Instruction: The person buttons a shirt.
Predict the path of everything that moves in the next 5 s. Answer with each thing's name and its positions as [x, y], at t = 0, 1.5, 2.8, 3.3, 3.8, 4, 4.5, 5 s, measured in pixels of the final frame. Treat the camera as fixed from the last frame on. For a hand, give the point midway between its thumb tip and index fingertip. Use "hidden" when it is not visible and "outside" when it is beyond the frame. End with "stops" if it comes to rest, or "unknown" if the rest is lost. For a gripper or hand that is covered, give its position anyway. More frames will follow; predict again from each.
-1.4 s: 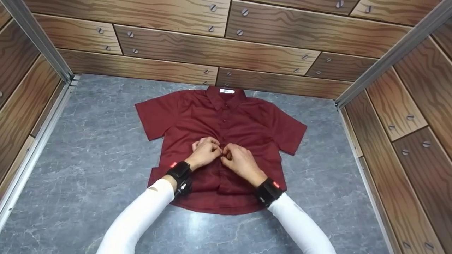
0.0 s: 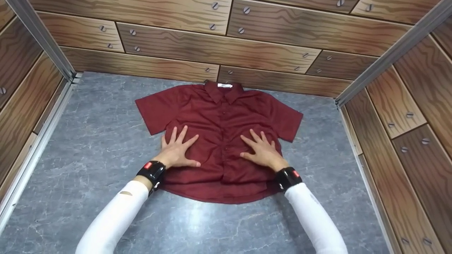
dark red short-sleeved shirt: [222, 142] [222, 142] [222, 142] [222, 142] [222, 153] stops
left hand: [207, 153] [175, 132] [173, 127] [175, 144] [173, 152] [172, 142] [172, 144] [205, 144]
right hand: [248, 148] [291, 140] [286, 134] [281, 156] [285, 167] [284, 154] [284, 155] [252, 148]

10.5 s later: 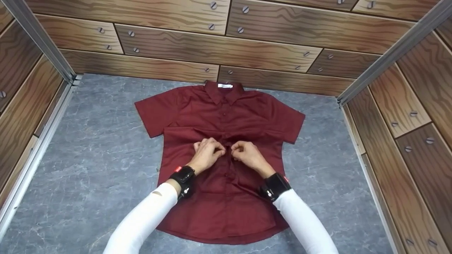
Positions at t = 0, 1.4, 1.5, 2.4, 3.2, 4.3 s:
left hand: [232, 155] [231, 154] [230, 154] [231, 153] [231, 154] [223, 146]

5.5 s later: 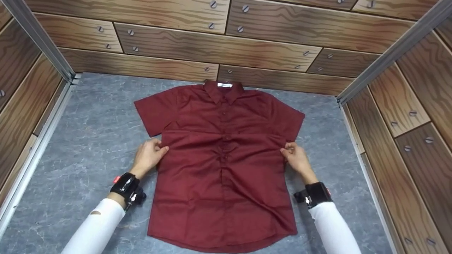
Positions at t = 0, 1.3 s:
left hand: [174, 149] [187, 140]
right hand: [287, 151] [280, 143]

